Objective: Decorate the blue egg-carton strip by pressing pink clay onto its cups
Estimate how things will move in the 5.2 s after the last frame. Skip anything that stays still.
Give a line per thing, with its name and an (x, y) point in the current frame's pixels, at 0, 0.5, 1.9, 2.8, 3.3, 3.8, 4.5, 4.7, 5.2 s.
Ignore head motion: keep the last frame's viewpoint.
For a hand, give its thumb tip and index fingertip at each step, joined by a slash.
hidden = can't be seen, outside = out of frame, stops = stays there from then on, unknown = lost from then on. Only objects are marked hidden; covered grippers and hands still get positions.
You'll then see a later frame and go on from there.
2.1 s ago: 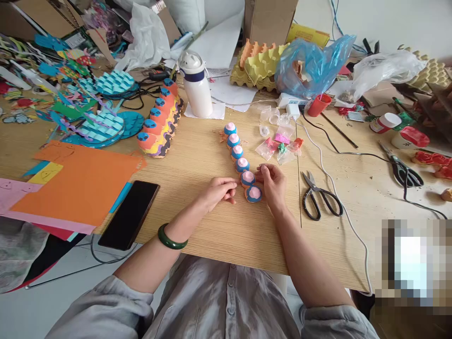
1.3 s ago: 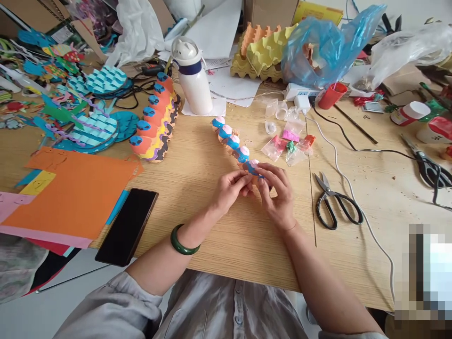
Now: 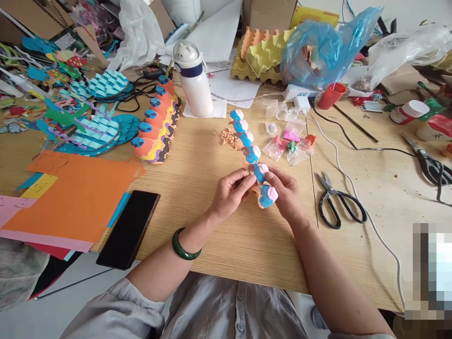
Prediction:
blue egg-carton strip with pink clay tops: (251, 153) (252, 155) (259, 150) (253, 151) (254, 152) (255, 153) (257, 151) (256, 152) (260, 150)
left hand: (256, 176)/(252, 190) (259, 182)/(246, 191) (255, 173)/(259, 184) (258, 187)/(254, 187) (257, 177)/(254, 188) (259, 182)/(249, 193) (256, 172)/(255, 184) (262, 178)/(256, 184) (258, 178)/(260, 184)
right hand: (264, 172)/(258, 165) (262, 175)/(258, 167) (266, 171)/(264, 163) (259, 179)/(259, 169) (261, 176)/(259, 167) (262, 175)/(259, 167) (263, 175)/(261, 166) (265, 174)/(263, 162) (270, 170)/(261, 156)

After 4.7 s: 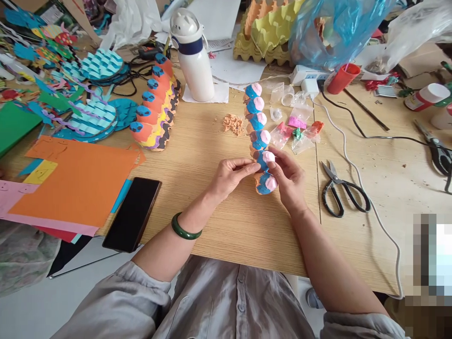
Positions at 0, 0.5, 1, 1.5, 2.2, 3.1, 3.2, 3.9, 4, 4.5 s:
blue egg-carton strip with pink clay tops: (260, 138) (265, 137) (258, 144) (262, 139) (257, 140) (250, 135) (258, 142) (255, 163) stops
left hand: (266, 165)/(260, 172) (263, 165)/(264, 172) (266, 174)/(256, 179) (264, 172)/(263, 173) (259, 157)/(265, 163) (262, 169)/(256, 171) (262, 172)/(253, 175) (261, 183)/(238, 188) (263, 183)/(240, 187) (255, 158)/(249, 173)
right hand: (270, 161)/(267, 149) (275, 156)/(266, 143) (264, 163)/(263, 145) (270, 161)/(271, 140) (257, 166)/(267, 144) (284, 152)/(270, 156) (277, 154)/(267, 159) (269, 161)/(265, 171) (266, 163)/(264, 170) (274, 159)/(269, 172)

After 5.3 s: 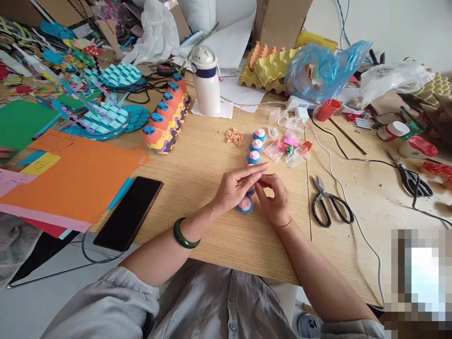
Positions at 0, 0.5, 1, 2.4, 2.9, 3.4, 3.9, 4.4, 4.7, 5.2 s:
blue egg-carton strip with pink clay tops: (252, 166) (252, 166) (252, 166) (262, 161) (257, 159) (257, 157) (251, 154) (251, 154) (250, 154) (254, 157)
left hand: (262, 175)/(269, 167) (261, 175)/(262, 170) (240, 162)/(243, 162) (257, 173)/(254, 148) (251, 156)/(256, 150) (250, 159)/(254, 147) (243, 159)/(245, 145) (243, 160)/(245, 144) (239, 156)/(242, 144) (245, 163)/(249, 149)
right hand: (254, 184)/(254, 179) (256, 180)/(258, 178) (272, 170)/(270, 173) (273, 175)/(268, 172) (271, 176)/(271, 172) (267, 179)/(267, 177) (256, 188)/(254, 186) (252, 188)/(251, 187) (255, 182)/(252, 182) (254, 187)/(254, 191)

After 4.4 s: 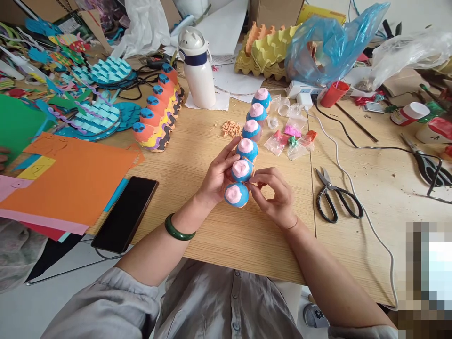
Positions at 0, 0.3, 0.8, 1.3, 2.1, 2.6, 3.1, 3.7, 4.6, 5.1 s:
left hand: (239, 154)/(241, 137) (236, 151)/(239, 137) (242, 158)/(246, 142) (240, 152)/(240, 135) (247, 158)/(245, 140) (249, 161)/(246, 143) (244, 156)/(241, 140) stops
right hand: (250, 185)/(249, 184) (252, 178)/(250, 178) (251, 184)/(252, 188) (256, 181)/(249, 182) (249, 186)/(252, 187) (248, 192)/(248, 189) (258, 176)/(253, 184) (251, 187)/(248, 191) (261, 180)/(251, 186) (263, 176)/(254, 185)

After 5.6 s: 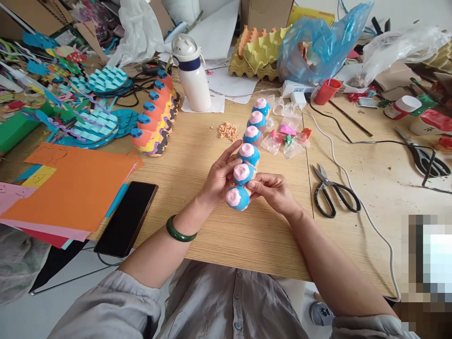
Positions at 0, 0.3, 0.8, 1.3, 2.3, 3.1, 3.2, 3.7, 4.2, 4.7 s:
blue egg-carton strip with pink clay tops: (249, 153) (247, 154) (248, 152) (245, 151) (247, 149) (260, 128) (264, 127) (275, 118) (267, 131) (260, 149)
left hand: (239, 155)/(238, 140) (239, 154)/(240, 143) (240, 159)/(242, 143) (235, 148)/(237, 138) (242, 154)/(242, 137) (256, 170)/(254, 168) (256, 171)/(255, 168) (258, 176)/(256, 175) (259, 174)/(254, 171) (244, 161)/(247, 165)
right hand: (248, 184)/(248, 191) (255, 181)/(245, 187) (253, 180)/(247, 186) (256, 175)/(246, 182) (257, 179)/(257, 179) (261, 172)/(258, 168) (260, 173)/(256, 166) (261, 180)/(258, 166) (275, 155)/(261, 153) (255, 168)/(257, 158)

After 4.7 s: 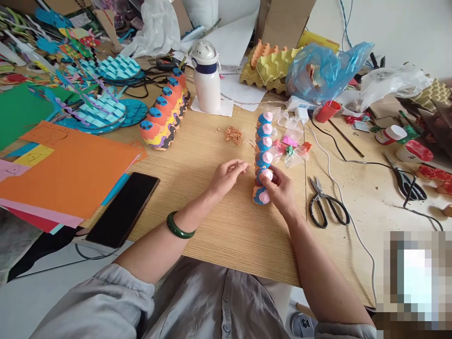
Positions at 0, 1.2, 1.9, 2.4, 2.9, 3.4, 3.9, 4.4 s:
blue egg-carton strip with pink clay tops: (264, 156) (252, 166) (252, 166) (252, 166) (255, 163) (255, 162) (253, 156) (249, 157)
left hand: (249, 165)/(250, 170) (264, 174)/(263, 173) (244, 158)/(243, 162) (247, 181)/(247, 189) (259, 179)/(252, 185) (257, 177)/(257, 181) (256, 172)/(255, 173) (265, 174)/(257, 181)
right hand: (258, 173)/(260, 165) (258, 178)/(257, 184) (267, 174)/(263, 176) (261, 172)/(260, 174) (272, 169)/(264, 169) (262, 174)/(260, 174) (262, 177)/(258, 176) (272, 179)/(266, 174)

